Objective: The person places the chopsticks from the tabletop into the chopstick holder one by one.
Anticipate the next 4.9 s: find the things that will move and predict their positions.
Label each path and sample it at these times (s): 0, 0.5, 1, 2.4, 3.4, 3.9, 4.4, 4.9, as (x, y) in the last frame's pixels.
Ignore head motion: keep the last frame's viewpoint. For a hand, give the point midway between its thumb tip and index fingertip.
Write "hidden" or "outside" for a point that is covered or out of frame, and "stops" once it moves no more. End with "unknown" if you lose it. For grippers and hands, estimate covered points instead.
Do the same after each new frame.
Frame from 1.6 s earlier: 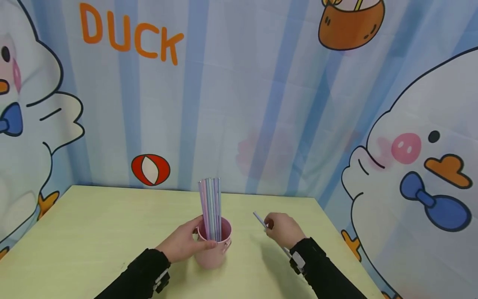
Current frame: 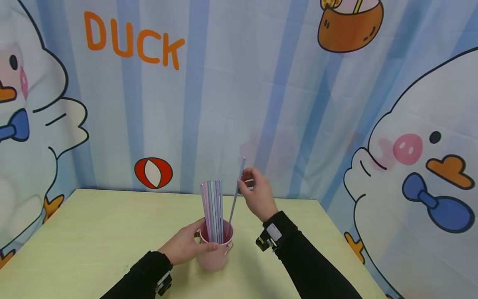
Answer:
blue chopstick: (235, 198) (232, 209) (228, 216) (224, 216) stops
pale green chopstick: hidden hidden hidden (291, 251) (281, 242) (276, 238) (258, 207) (245, 182)
right hand: (239, 176) (234, 189) (230, 197) (281, 242) unknown

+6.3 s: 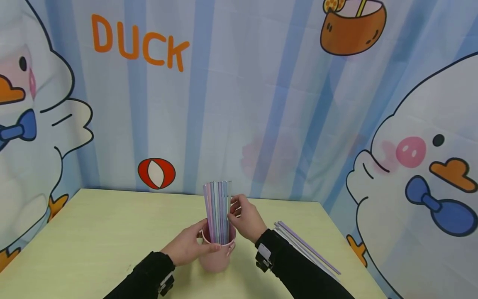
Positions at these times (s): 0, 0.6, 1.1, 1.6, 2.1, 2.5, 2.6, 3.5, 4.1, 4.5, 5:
pale green chopstick: hidden hidden (295, 255) (295, 255) (293, 255) (288, 258) (287, 258) (275, 236) (254, 195) (247, 186) (240, 193)
right hand: (230, 204) (235, 207) (271, 224) (284, 242) (281, 244) (274, 245) (273, 245) (263, 211) (254, 175) (251, 169) (245, 173)

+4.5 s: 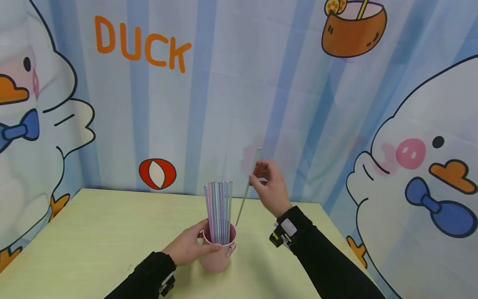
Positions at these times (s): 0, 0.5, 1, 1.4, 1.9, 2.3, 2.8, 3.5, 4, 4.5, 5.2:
pale green chopstick: (247, 187) (241, 194) (233, 214) stops
purple chopstick: hidden hidden hidden hidden hidden hidden (298, 254) (297, 255) (293, 256) (287, 258) (272, 233)
right hand: (252, 170) (245, 173) (235, 196) (233, 200) (233, 205) (247, 211) (280, 233) (284, 242) (277, 243) (272, 241) (261, 207)

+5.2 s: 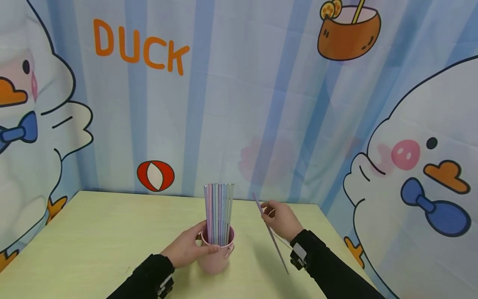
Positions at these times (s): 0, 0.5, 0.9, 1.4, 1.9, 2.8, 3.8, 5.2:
purple chopstick: (270, 233) (253, 195) (243, 187) (235, 203) (232, 216) stops
pale pink chopstick: hidden hidden hidden hidden hidden hidden (296, 252) (288, 258)
right hand: (259, 208) (253, 175) (246, 168) (237, 184) (234, 198) (252, 211) (286, 241) (275, 245)

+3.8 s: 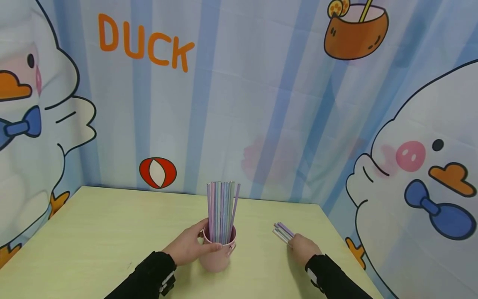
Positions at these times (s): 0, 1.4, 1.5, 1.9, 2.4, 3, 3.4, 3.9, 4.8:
pale pink chopstick: (297, 252) (289, 258) (287, 257) (281, 257) (271, 239) (259, 203) (252, 188) (240, 198) (235, 216)
right hand: (287, 241) (276, 244) unknown

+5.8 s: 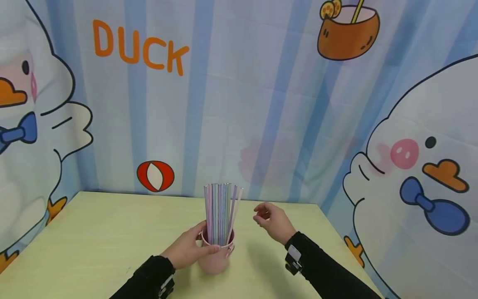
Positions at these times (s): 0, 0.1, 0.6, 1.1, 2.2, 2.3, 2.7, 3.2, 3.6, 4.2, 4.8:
pale green chopstick: hidden hidden (299, 252) (299, 252) (297, 249) (297, 249) (292, 242) (281, 239) (268, 215) (253, 188) (242, 203)
right hand: (253, 211) (260, 213) (282, 229) (286, 237) (288, 235) (287, 235) (280, 227) (267, 212) (263, 192) (257, 170) (247, 181)

